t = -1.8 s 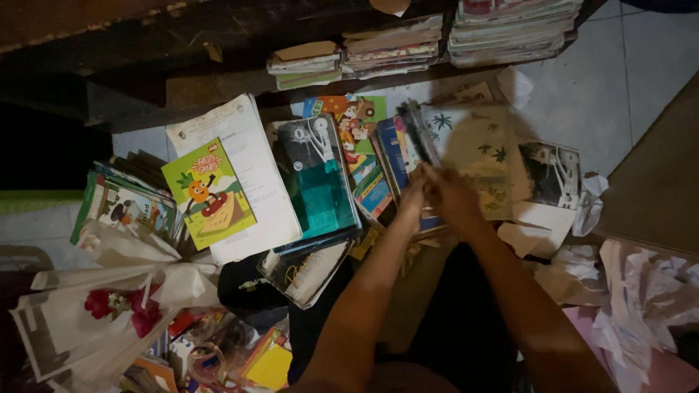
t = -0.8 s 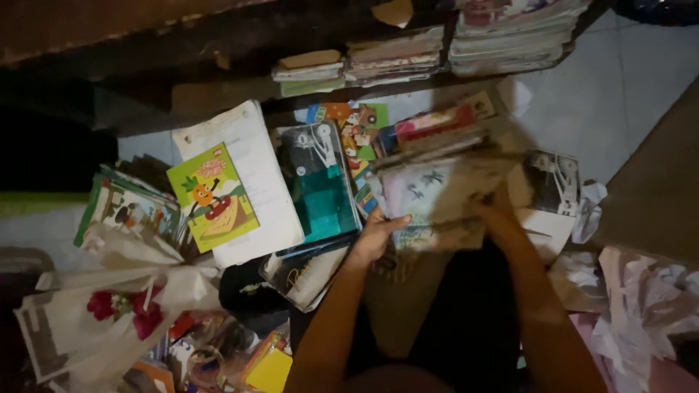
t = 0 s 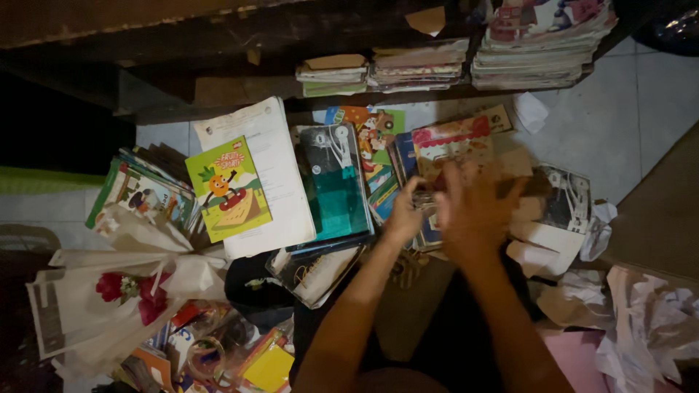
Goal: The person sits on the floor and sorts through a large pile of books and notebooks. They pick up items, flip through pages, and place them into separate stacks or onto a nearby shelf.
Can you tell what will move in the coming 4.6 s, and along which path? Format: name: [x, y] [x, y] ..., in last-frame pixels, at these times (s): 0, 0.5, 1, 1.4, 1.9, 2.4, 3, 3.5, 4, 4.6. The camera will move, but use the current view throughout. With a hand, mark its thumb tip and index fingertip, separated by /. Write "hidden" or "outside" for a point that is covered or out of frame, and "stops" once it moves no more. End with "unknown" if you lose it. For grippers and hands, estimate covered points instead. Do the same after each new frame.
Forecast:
notebook bundle with palm-tree Aloha cover: [472, 200] [473, 185] [471, 186] [467, 193] [432, 230] [314, 192] [252, 176] [271, 175] [275, 168] [238, 126]
green Fruity Sports pineapple notebook: [228, 189] [228, 189] [228, 189] [228, 189] [228, 189] [228, 189] [228, 189] [226, 190] [229, 158] [262, 181]
left hand: [435, 206]/[431, 187] [435, 200]/[431, 178] [438, 196]/[429, 170] [426, 194]/[412, 162] [411, 222]/[405, 217] [295, 205]/[293, 199] [235, 193]/[239, 195] [209, 203]/[201, 205] [198, 182]/[189, 181] [233, 196]/[224, 190]
right hand: [440, 196]/[470, 166] [443, 187]/[454, 167] [474, 184]/[486, 160] [482, 206]/[487, 189] [447, 242]/[450, 225] [352, 200]/[357, 182] [284, 179]/[292, 162] [306, 180]/[311, 164] [287, 178]/[292, 165] [297, 164]/[291, 166]

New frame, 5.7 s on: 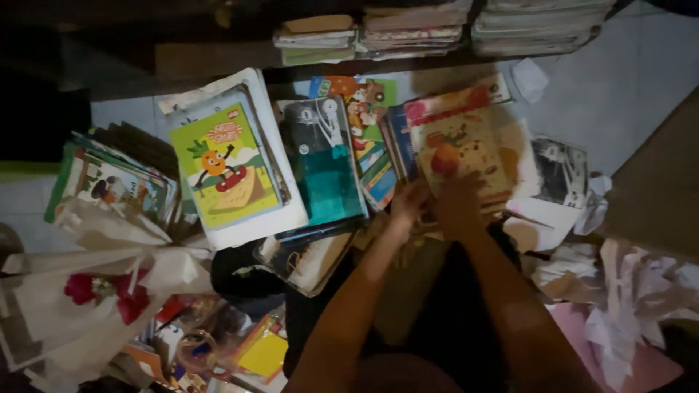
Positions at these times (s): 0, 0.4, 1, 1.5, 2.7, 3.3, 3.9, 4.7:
pink-edged bunny and sweets notebook: [459, 162] [457, 160] [488, 136] [451, 158] [456, 165] [442, 168] [417, 167] [408, 175]
left hand: [422, 192]/[422, 182] [429, 182]/[425, 179] [441, 192]/[435, 154] [405, 149]/[406, 145] [428, 174]/[417, 167] [410, 170]/[407, 163] [398, 180]/[402, 167] [410, 180]/[409, 169]
right hand: [438, 184]/[443, 171] [450, 188]/[448, 179] [502, 158]/[499, 146] [486, 152]/[492, 139] [460, 174]/[473, 158] [475, 168]/[479, 160] [455, 174]/[442, 174] [443, 192]/[431, 188]

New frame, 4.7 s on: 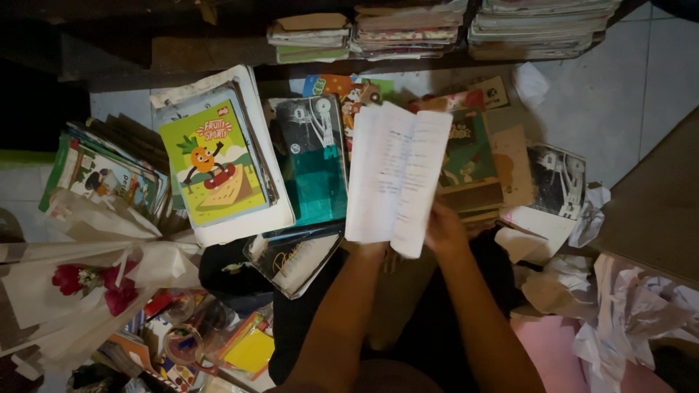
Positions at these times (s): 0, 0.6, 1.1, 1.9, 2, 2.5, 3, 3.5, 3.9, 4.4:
pink-edged bunny and sweets notebook: [395, 178] [445, 172] [462, 160] [463, 161] [464, 161] [477, 156] [491, 151] [463, 165] [433, 176] [414, 189]
teal cartoon notebook: [470, 158] [438, 143] [417, 132] [418, 140] [418, 140] [432, 140] [478, 131] [445, 127] [419, 123] [368, 129]
pink floral Flower Bloom notebook: [453, 103] [453, 103] [453, 103] [453, 103] [453, 103] [453, 103] [444, 135] [433, 108] [425, 107] [403, 143]
left hand: [399, 182]/[400, 172] [412, 167]/[406, 162] [420, 163]/[422, 164] [418, 169]/[417, 168] [420, 172]/[417, 171] [423, 166]/[419, 162] [416, 162]/[412, 156] [422, 168]/[420, 165] [415, 178]/[413, 172] [391, 208]/[391, 195]
right hand: [432, 196]/[420, 192] [475, 189]/[475, 169] [426, 192]/[438, 173] [443, 197]/[436, 163] [449, 197]/[438, 165] [461, 194]/[458, 165] [482, 189]/[491, 153] [447, 195]/[454, 164] [426, 200]/[430, 177] [417, 122]/[420, 101]

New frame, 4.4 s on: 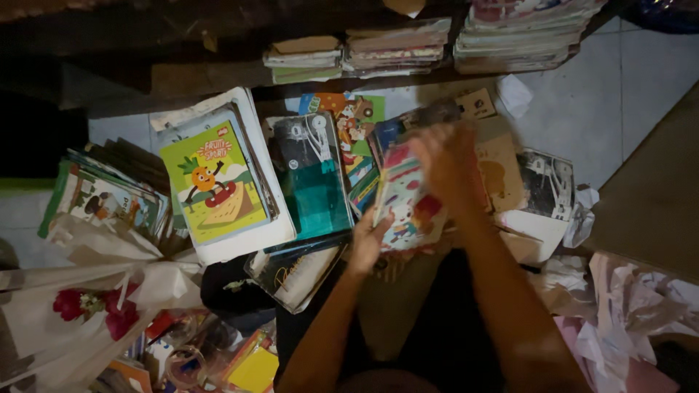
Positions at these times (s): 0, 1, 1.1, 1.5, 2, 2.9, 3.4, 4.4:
green Fruity Sports pineapple notebook: [212, 182] [212, 182] [212, 182] [216, 180] [222, 173] [173, 173] [237, 175] [232, 177]
pink-edged bunny and sweets notebook: [413, 199] [247, 229] [213, 231] [184, 216] [194, 208] [160, 215] [109, 260] [170, 255]
teal cartoon notebook: [384, 137] [314, 134] [295, 133] [271, 129] [279, 122] [266, 129] hidden hidden
pink floral Flower Bloom notebook: [406, 151] [298, 124] [279, 125] [251, 122] [262, 114] [249, 120] [195, 116] [201, 114]
left hand: [390, 218]/[390, 205] [295, 195]/[288, 183] [272, 194]/[268, 182] [216, 196]/[181, 192] [216, 189]/[186, 184] [150, 203]/[134, 205] [205, 192]/[191, 187] [214, 193]/[182, 186]
right hand: [414, 134]/[417, 115] [359, 188]/[360, 166] [341, 187]/[342, 165] [310, 178]/[308, 155] [316, 174]/[320, 149] [299, 175]/[296, 151] [274, 169]/[268, 150] [311, 177]/[321, 158]

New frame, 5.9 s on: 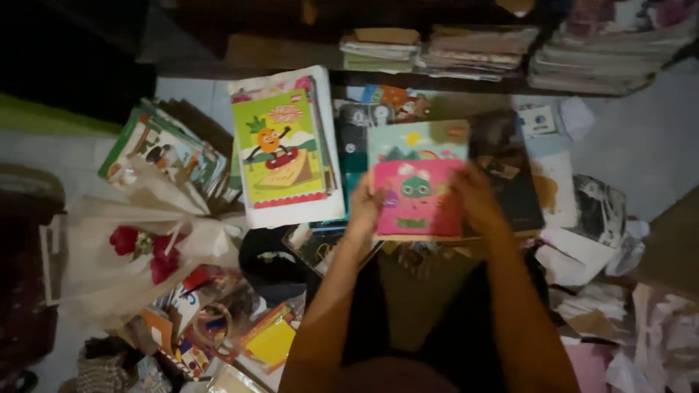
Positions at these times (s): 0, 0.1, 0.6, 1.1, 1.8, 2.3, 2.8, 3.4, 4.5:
booklet bundle with pink and teal cartoon covers: [418, 186] [378, 180] [295, 162] [294, 157] stops
blue Ekonomi textbook: [502, 172] [502, 172] [502, 172] [509, 171] [508, 182] [498, 199] [491, 204] [545, 177] [520, 180]
orange textbook with photo cover: hidden hidden hidden hidden hidden [541, 180] [514, 152] [472, 146] [472, 172]
left hand: [388, 186]/[385, 171] [346, 177]/[341, 166] [264, 165]/[252, 157] [420, 194]/[420, 184] [461, 200]/[457, 194] [452, 194]/[452, 182] [445, 215]/[446, 200] [490, 184]/[501, 183] [473, 214]/[470, 192]
right hand: [448, 172]/[446, 156] [406, 167]/[405, 153] [322, 155]/[328, 126] [470, 189]/[480, 173] [476, 221]/[477, 213] [485, 219]/[484, 205] [519, 184]/[537, 170] [483, 216]/[502, 180] [471, 208]/[473, 202]

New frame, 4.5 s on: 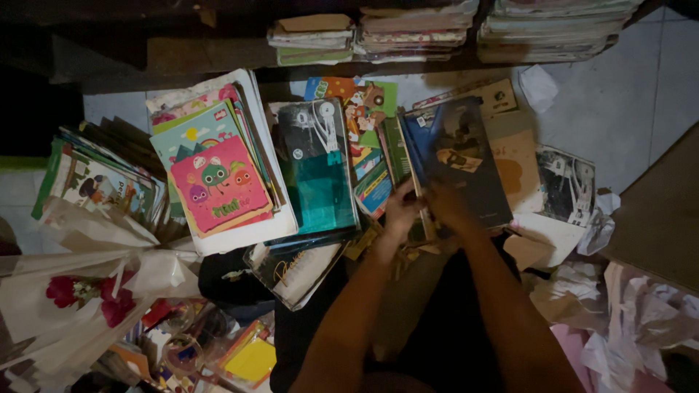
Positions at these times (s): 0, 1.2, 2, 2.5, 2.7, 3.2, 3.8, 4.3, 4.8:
blue Ekonomi textbook: [458, 166] [471, 169] [469, 172] [471, 173] [480, 174] [468, 178] [486, 173] [476, 176] [474, 171]
orange textbook with photo cover: [415, 158] [426, 151] [422, 149] [421, 135] hidden hidden hidden hidden hidden
dark green textbook: [396, 147] [405, 150] [404, 162] [423, 153] [444, 159] [417, 148] [423, 141] [428, 135] hidden
tan-orange textbook: hidden hidden hidden [398, 165] [410, 181] [402, 159] [443, 169] [418, 147] hidden
pink-purple textbook: hidden hidden hidden hidden hidden [388, 160] [407, 176] [410, 163] [421, 157]
left hand: [424, 201]/[418, 178] [424, 190]/[424, 188] [399, 193]/[393, 186] [405, 208]/[403, 194] [409, 201]/[397, 187] [415, 210]/[412, 195] [413, 198]/[417, 195] [410, 185]/[412, 183] [417, 184]/[416, 176]
right hand: [422, 194]/[425, 186] [425, 199]/[432, 187] [408, 216]/[419, 191] [428, 199]/[433, 191] [448, 204]/[457, 172] [401, 199]/[416, 186] [453, 194]/[451, 170] [426, 201]/[427, 176] [428, 205]/[429, 176]

